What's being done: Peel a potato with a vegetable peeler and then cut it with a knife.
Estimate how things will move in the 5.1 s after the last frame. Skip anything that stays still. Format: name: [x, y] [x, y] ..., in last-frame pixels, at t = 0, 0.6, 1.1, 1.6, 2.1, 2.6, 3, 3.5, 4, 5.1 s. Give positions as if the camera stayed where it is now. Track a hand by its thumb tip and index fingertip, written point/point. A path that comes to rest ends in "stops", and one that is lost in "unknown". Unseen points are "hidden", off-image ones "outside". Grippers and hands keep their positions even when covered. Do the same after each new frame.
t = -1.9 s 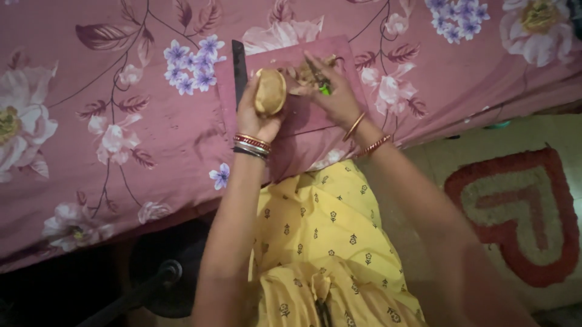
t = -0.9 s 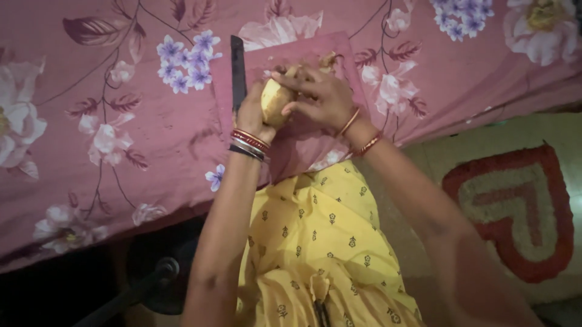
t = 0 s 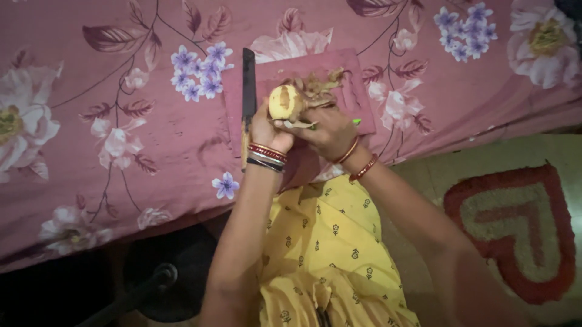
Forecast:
green vegetable peeler: [320, 124] [312, 106] [316, 126] [318, 105] [331, 99] [318, 109] [318, 113] [318, 119] [323, 119] [340, 97]
left hand: [267, 96]/[285, 89] [276, 96]/[286, 87] [267, 96]/[284, 87] [275, 91]/[289, 90] [272, 86]/[289, 85] [275, 92]/[291, 93] [276, 88]/[289, 87] [266, 97]/[288, 93] [258, 93]/[277, 87] [296, 104]/[297, 84]
right hand: [298, 126]/[278, 123] [288, 134]/[283, 75] [289, 130]/[273, 117] [288, 128]/[293, 65] [303, 105]/[310, 64] [292, 132]/[287, 82] [291, 128]/[286, 91] [292, 129]/[283, 106] [305, 109]/[304, 87] [329, 72]/[315, 66]

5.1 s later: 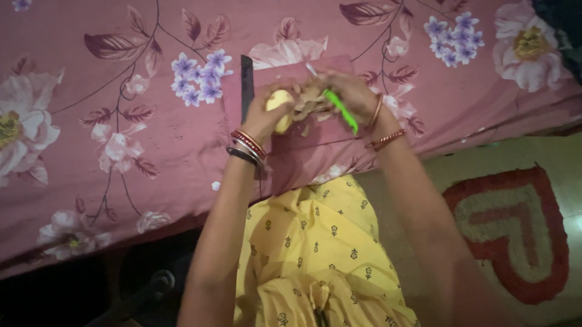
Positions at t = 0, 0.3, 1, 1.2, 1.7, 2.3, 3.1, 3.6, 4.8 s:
potato: [280, 109] [263, 106] [260, 106] [260, 107] [253, 107] [242, 105] [236, 106] [226, 100] [287, 109]
green vegetable peeler: [334, 98] [354, 77] [346, 89] stops
knife with wooden handle: [247, 109] [247, 109] [247, 109] [247, 109] [247, 109] [247, 109] [247, 109] [243, 99] [308, 113]
pile of potato peels: [312, 103] [312, 103] [312, 103] [312, 103] [306, 87] [321, 77] [325, 94] stops
left hand: [291, 107]/[291, 87] [266, 102]/[258, 80] [263, 109]/[250, 80] [264, 110]/[250, 81] [257, 110]/[241, 80] [244, 107]/[226, 79] [233, 108]/[219, 79] [219, 111]/[200, 68] [295, 131]/[274, 88]
right hand: [323, 76]/[309, 70] [348, 74]/[357, 50] [354, 69]/[360, 67] [336, 75]/[333, 60] [297, 94]/[293, 77] [292, 108]/[290, 97] [314, 69]/[329, 61] [245, 139]/[247, 122] [313, 135]/[319, 116]

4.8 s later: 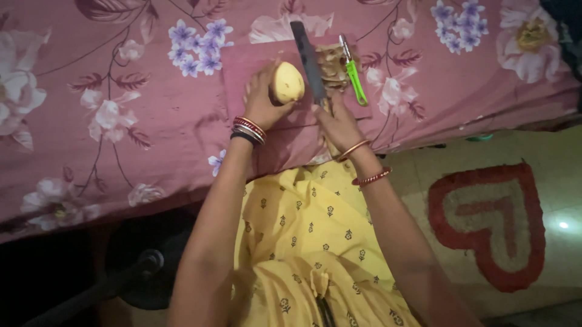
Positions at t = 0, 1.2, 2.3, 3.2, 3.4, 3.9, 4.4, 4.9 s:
knife with wooden handle: [316, 85] [304, 77] [288, 73] [291, 81] [291, 81] [280, 80] [279, 97] [293, 91]
left hand: [294, 107]/[276, 59] [299, 101]/[273, 60] [293, 101]/[277, 61] [292, 100]/[281, 62] [292, 100]/[282, 63] [290, 78]/[277, 40] [302, 61]/[301, 32] [314, 63]/[317, 30]
right hand: [314, 112]/[322, 93] [312, 111]/[318, 103] [299, 115]/[313, 103] [299, 125]/[314, 117] [300, 126]/[315, 117] [291, 122]/[302, 108] [286, 124]/[299, 103] [295, 124]/[308, 106]

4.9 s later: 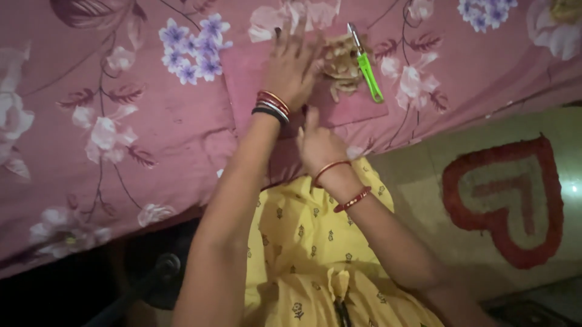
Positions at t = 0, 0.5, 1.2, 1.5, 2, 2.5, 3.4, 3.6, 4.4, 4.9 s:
potato: [301, 93] [305, 86] [304, 85] [302, 83] [298, 83] [297, 83] [319, 89] stops
potato half: hidden hidden hidden hidden hidden hidden [276, 102] [279, 109] [251, 104] [251, 104]
knife with wooden handle: [303, 107] [299, 97] [300, 104] [304, 113] [298, 104] [309, 134] [311, 139] [313, 139] [342, 107] [337, 66]
left hand: [319, 64]/[320, 29] [311, 59]/[306, 28] [298, 59]/[290, 31] [293, 59]/[288, 33] [291, 60]/[290, 43] [287, 62]/[289, 48] [268, 83]/[253, 66] [291, 119]/[262, 75] [305, 120]/[291, 58] [320, 116]/[305, 61]
right hand: [302, 130]/[315, 109] [299, 124]/[313, 108] [301, 121]/[312, 106] [303, 136]/[315, 120] [301, 123]/[307, 109] [311, 156]/[323, 146] [309, 164]/[323, 150] [312, 162]/[325, 147] [338, 142]/[351, 136] [327, 89]/[337, 74]

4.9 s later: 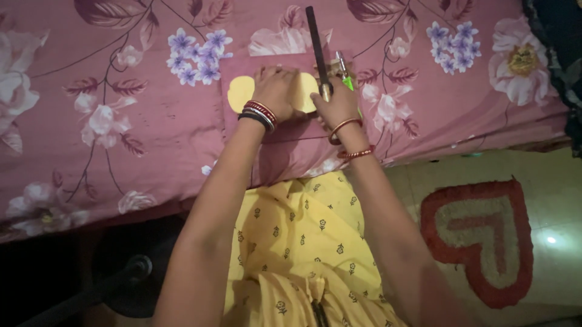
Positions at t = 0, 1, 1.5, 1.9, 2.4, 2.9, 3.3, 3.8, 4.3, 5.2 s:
potato: [303, 93] [291, 95] [293, 101] stops
knife with wooden handle: [323, 74] [299, 87] [320, 85] [308, 87] [320, 127] [314, 127] [308, 132] [316, 147] [315, 131] [311, 139]
left hand: [304, 119]/[295, 68] [294, 114]/[290, 81] [288, 93]/[293, 85] [296, 110]/[288, 82] [286, 113]/[287, 82] [284, 106]/[288, 83] [285, 106]/[289, 82] [285, 103]/[289, 83] [285, 107]/[289, 84] [288, 109]/[289, 86]
right hand: [312, 94]/[322, 82] [296, 104]/[298, 95] [312, 105]/[317, 90] [299, 102]/[306, 96] [315, 138]/[328, 130] [310, 144]/[325, 134] [302, 153]/[315, 147] [312, 168]/[328, 158] [310, 147]/[325, 140] [306, 163]/[320, 155]

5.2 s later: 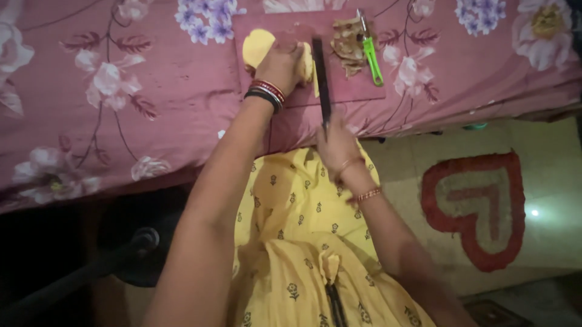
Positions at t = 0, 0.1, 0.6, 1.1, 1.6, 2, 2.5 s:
knife with wooden handle: [326, 105] [324, 94] [332, 63] [323, 51] [323, 86] [318, 88] [316, 100]
right hand: [319, 131]/[333, 123] [318, 114]/[333, 106] [319, 93]/[336, 91] [314, 79]/[331, 65] [317, 101]/[332, 98] [311, 107]/[327, 102] [310, 119]/[323, 113]

